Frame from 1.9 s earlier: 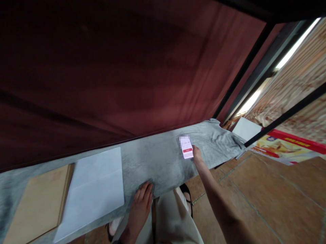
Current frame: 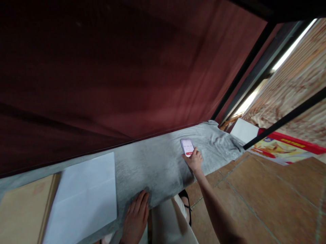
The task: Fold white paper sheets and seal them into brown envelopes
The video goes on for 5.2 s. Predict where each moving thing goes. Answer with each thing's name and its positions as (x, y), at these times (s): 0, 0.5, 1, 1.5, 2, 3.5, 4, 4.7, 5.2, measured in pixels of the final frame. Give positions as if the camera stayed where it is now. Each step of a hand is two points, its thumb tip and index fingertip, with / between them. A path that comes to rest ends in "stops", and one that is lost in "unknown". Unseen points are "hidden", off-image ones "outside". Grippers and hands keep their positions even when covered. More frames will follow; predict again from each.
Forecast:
white paper sheet: (83, 198) (83, 198) (83, 198) (83, 198) (83, 198) (83, 198) (84, 202) (145, 182) (122, 182)
left hand: (145, 207)/(149, 195) (145, 206)/(148, 195) (145, 206)/(149, 194) (145, 207)/(149, 195) (145, 207)/(152, 197) (112, 224)/(104, 209) (103, 229)/(112, 216) (119, 202)/(123, 186) (112, 192)/(123, 190)
right hand: (184, 155)/(196, 148) (186, 154)/(200, 147) (186, 155)/(200, 147) (186, 155)/(198, 147) (186, 157)/(197, 148) (140, 184)/(138, 177) (121, 185)/(118, 189) (149, 180)/(145, 174) (108, 214)/(104, 198)

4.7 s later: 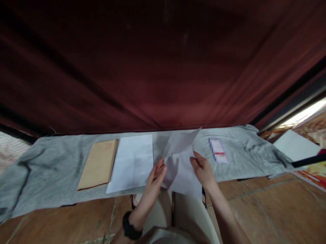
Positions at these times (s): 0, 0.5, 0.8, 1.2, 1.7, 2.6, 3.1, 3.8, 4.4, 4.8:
white paper sheet: (182, 161) (165, 156) (171, 165) (176, 158) (176, 158) (177, 160) (176, 157) (176, 154) (174, 152) (174, 150)
left hand: (163, 169)/(163, 159) (159, 160)/(165, 161) (161, 164)/(164, 167) (165, 156)/(163, 152) (181, 186)/(182, 173) (174, 184)/(181, 176) (177, 179)/(181, 177) (164, 164)/(163, 169) (162, 156)/(160, 158) (162, 152)/(159, 154)
right hand: (189, 159)/(184, 155) (162, 171)/(158, 160) (190, 162)/(189, 159) (193, 164)/(191, 161) (192, 163)/(191, 157) (179, 146)/(176, 142) (201, 179)/(194, 171) (193, 160)/(192, 164) (190, 154)/(191, 158) (188, 150)/(190, 154)

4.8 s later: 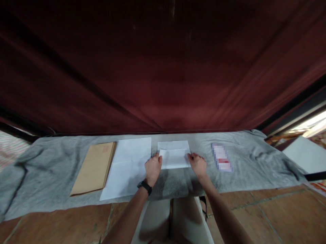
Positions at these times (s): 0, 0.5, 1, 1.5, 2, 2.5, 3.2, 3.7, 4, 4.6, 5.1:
white paper sheet: (174, 155) (174, 153) (174, 152) (174, 152) (174, 152) (174, 152) (173, 151) (173, 151) (172, 152) (177, 148) (173, 156)
left hand: (160, 157)/(158, 158) (160, 151)/(158, 153) (159, 148)/(157, 150) (161, 148)/(158, 149) (163, 150)/(163, 148) (172, 160)/(168, 151) (171, 160)/(168, 151) (171, 153)/(167, 145) (170, 165)/(166, 155) (171, 163)/(168, 157) (156, 157)/(164, 157)
right hand: (189, 156)/(190, 160) (188, 151)/(191, 154) (188, 147)/(190, 150) (186, 148)/(189, 145) (173, 157)/(173, 149) (179, 154)/(180, 147) (176, 152)/(178, 145) (177, 152)/(179, 144) (185, 151)/(188, 144) (190, 149)/(189, 151) (170, 174)/(167, 171)

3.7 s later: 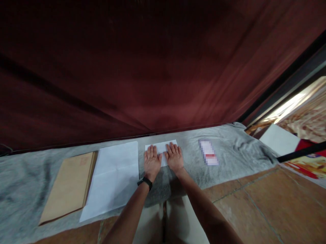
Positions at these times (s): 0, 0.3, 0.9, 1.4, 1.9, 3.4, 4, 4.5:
white paper sheet: (162, 153) (161, 155) (165, 150) (160, 160) (161, 169) (167, 161) stops
left hand: (160, 155)/(156, 147) (160, 169)/(155, 159) (159, 167)/(156, 160) (141, 164)/(150, 162) (156, 171)/(156, 169) (165, 165)/(166, 153) (165, 168)/(165, 158) (159, 171)/(156, 160)
right hand: (166, 153)/(167, 145) (174, 151)/(176, 144) (178, 150)/(177, 152) (158, 179)/(155, 176) (163, 186)/(159, 178) (168, 165)/(167, 156) (172, 164)/(172, 155) (184, 162)/(187, 154)

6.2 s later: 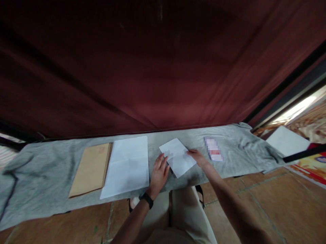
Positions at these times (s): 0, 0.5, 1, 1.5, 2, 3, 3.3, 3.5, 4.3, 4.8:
white paper sheet: (177, 157) (176, 159) (175, 155) (174, 153) (174, 152) stops
left hand: (168, 166)/(168, 157) (168, 177)/(174, 168) (168, 166)/(168, 166) (165, 159)/(165, 161) (164, 157)/(164, 160) (164, 153)/(162, 156) (164, 151)/(162, 154) (163, 151)/(162, 153) (164, 150)/(162, 152) (164, 155)/(164, 153)
right hand: (186, 152)/(186, 156) (186, 160)/(185, 160) (189, 166)/(187, 165) (187, 156)/(187, 160) (186, 154)/(187, 158) (185, 151)/(187, 155) (184, 149)/(186, 153) (184, 148)/(186, 152) (178, 151)/(179, 146) (176, 154)/(177, 147)

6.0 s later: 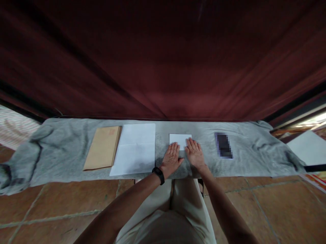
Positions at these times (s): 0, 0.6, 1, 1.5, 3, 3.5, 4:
left hand: (183, 159)/(180, 146) (176, 155)/(178, 145) (175, 144)/(173, 136) (175, 144)/(173, 136) unknown
right hand: (187, 149)/(187, 141) (179, 149)/(179, 141) (179, 148)/(181, 140) (192, 144)/(192, 140) (182, 158)/(185, 148) (187, 157)/(187, 148) (185, 156)/(183, 148)

